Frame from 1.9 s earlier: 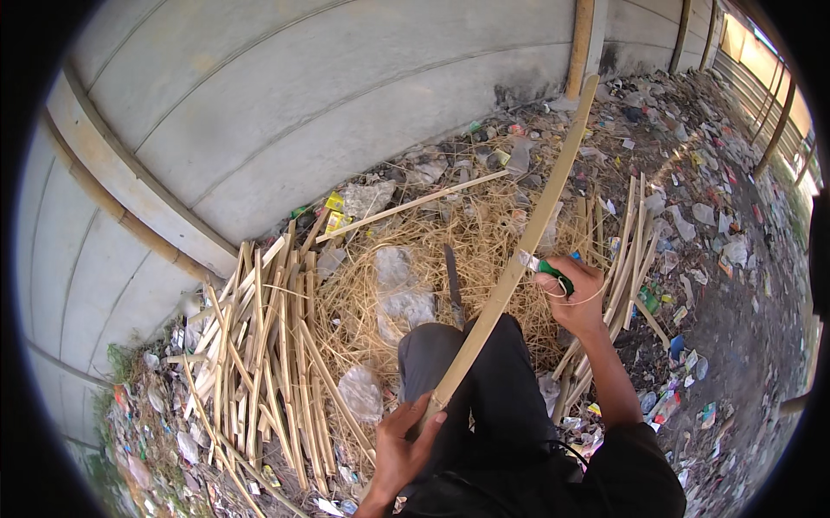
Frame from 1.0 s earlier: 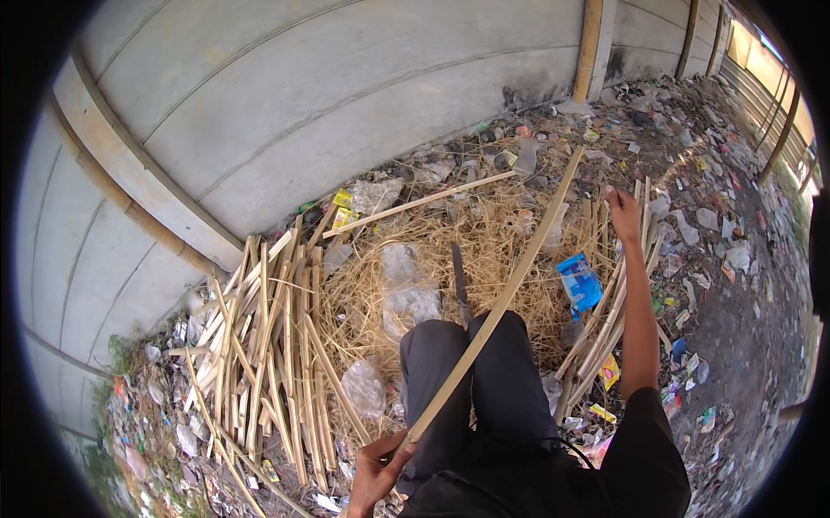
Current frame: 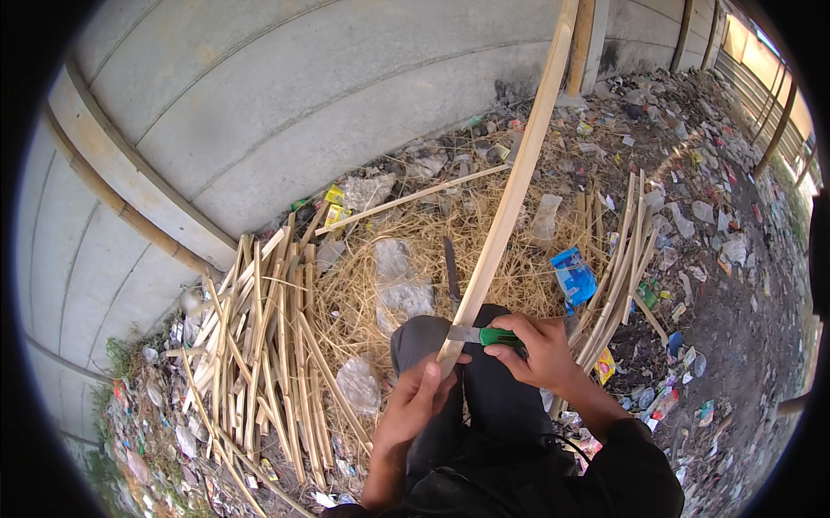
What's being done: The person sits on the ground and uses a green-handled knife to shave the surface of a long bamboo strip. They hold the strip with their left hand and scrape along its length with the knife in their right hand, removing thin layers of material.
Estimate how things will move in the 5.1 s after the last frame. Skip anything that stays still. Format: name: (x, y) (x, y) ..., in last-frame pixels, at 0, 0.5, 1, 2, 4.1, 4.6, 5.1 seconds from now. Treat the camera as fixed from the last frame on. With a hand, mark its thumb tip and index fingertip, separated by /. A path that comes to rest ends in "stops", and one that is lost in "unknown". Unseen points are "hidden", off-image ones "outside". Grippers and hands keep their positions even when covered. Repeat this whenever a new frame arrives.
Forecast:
long bamboo strip: (511, 207) (515, 194) (531, 200) (528, 248) (518, 240) (515, 289) (505, 337)
green-handled knife: (490, 337) (478, 348) (491, 338) (585, 208) (530, 279) (589, 197) (638, 188)
left hand: (437, 361)/(465, 359) (461, 371)/(444, 339) (463, 378)/(446, 350) (443, 408)/(433, 388) (443, 394)/(433, 374) (437, 427)/(426, 412) (417, 445)/(408, 431)
right hand: (484, 350)/(494, 327) (473, 361)/(483, 335) (482, 348)/(495, 325) (573, 212)/(578, 207) (518, 288)/(529, 272) (584, 199)/(587, 194) (631, 190)/(630, 198)

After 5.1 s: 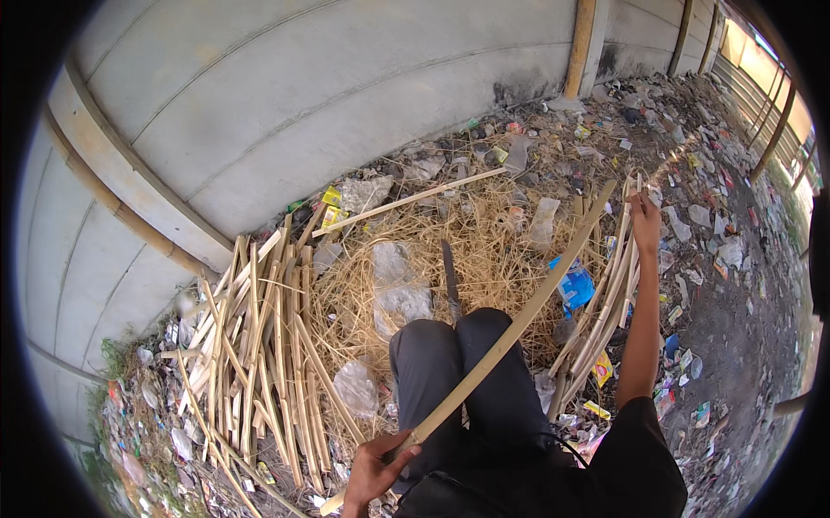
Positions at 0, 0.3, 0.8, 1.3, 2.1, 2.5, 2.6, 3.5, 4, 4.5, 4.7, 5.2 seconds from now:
long bamboo strip: (506, 341) (473, 290) (465, 229) (518, 225) (480, 229) (473, 229) (480, 226) (476, 229) (470, 227) (468, 208) (475, 193) (505, 175)
green-handled knife: (638, 192) (607, 253) (577, 269) (529, 289) (550, 253) (573, 266) (579, 265) (576, 267) (590, 265) (592, 285) (549, 320) (515, 345)
left hand: (418, 449)/(408, 435) (396, 410)/(404, 404) (407, 367)/(437, 375) (438, 370)/(466, 376) (425, 364)/(446, 377) (421, 363)/(444, 377) (422, 365)/(445, 378) (423, 369)/(443, 380) (419, 374)/(437, 384) (447, 373)/(439, 362) (472, 360)/(452, 338) (495, 344)/(480, 315)
right hand: (631, 194)/(629, 202) (599, 254)/(606, 251) (563, 260)/(545, 255) (495, 298)/(486, 286) (548, 259)/(546, 256) (579, 269)/(576, 252) (583, 268)/(580, 245) (577, 272)/(575, 246) (597, 253)/(584, 247) (592, 273)/(554, 278) (556, 300)/(503, 320) (526, 319)/(472, 350)

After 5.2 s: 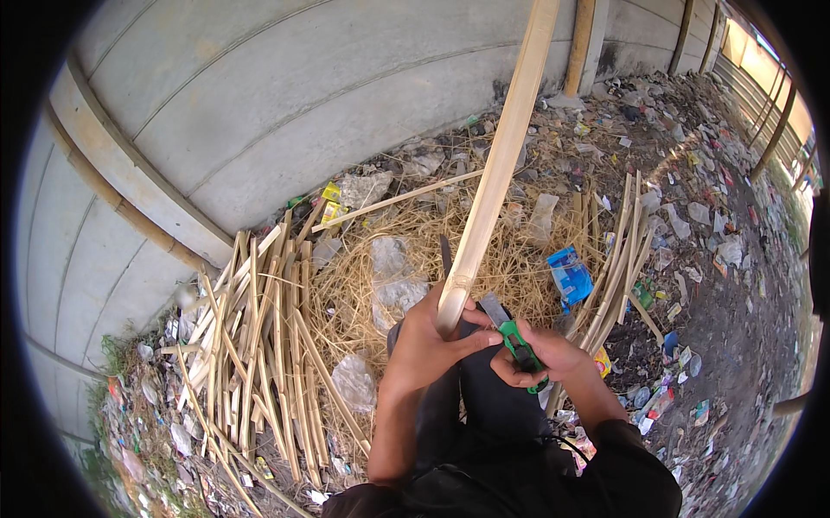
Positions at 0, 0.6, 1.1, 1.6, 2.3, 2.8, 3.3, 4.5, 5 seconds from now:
long bamboo strip: (501, 168) (360, 159) (476, 174) (525, 190) (529, 191) (536, 200) (529, 196) (529, 220) (519, 202)
green-handled knife: (511, 337) (602, 278) (507, 312) (472, 338) (477, 343) (539, 292) (479, 350) (580, 253) (472, 343)
left hand: (490, 335)/(476, 305) (359, 275)/(340, 270) (436, 337)/(433, 334) (460, 357)/(456, 333) (462, 352)/(456, 365) (458, 368)/(458, 361) (458, 366)/(454, 363) (444, 392)/(439, 403) (441, 363)/(447, 370)
right hand: (521, 310)/(468, 342) (605, 261)/(579, 256) (498, 322)/(503, 304) (467, 353)/(471, 324) (473, 355)/(478, 328) (522, 297)/(534, 277) (472, 362)/(478, 336) (580, 257)/(563, 252) (466, 357)/(480, 336)

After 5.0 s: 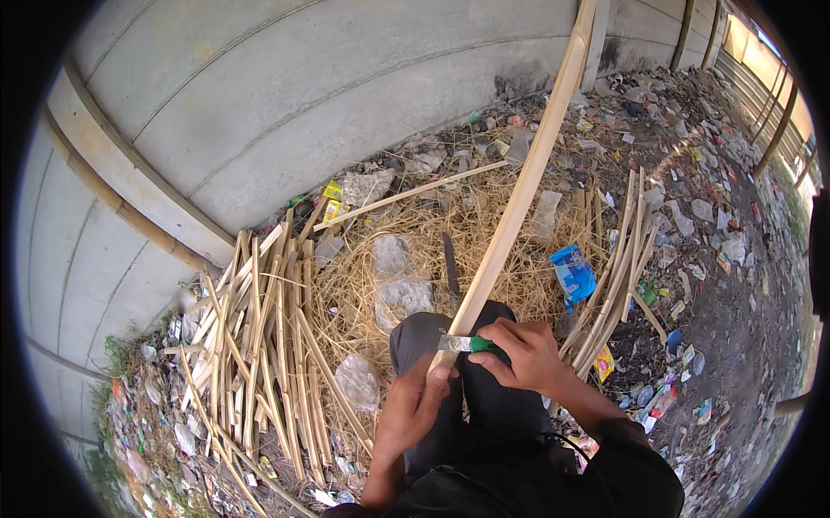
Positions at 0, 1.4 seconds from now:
long bamboo strip: (521, 201) (542, 227)
green-handled knife: (475, 344) (561, 244)
left hand: (444, 365)/(450, 372) (442, 393)/(439, 402)
right hand: (469, 359)/(483, 337) (547, 245)/(557, 240)

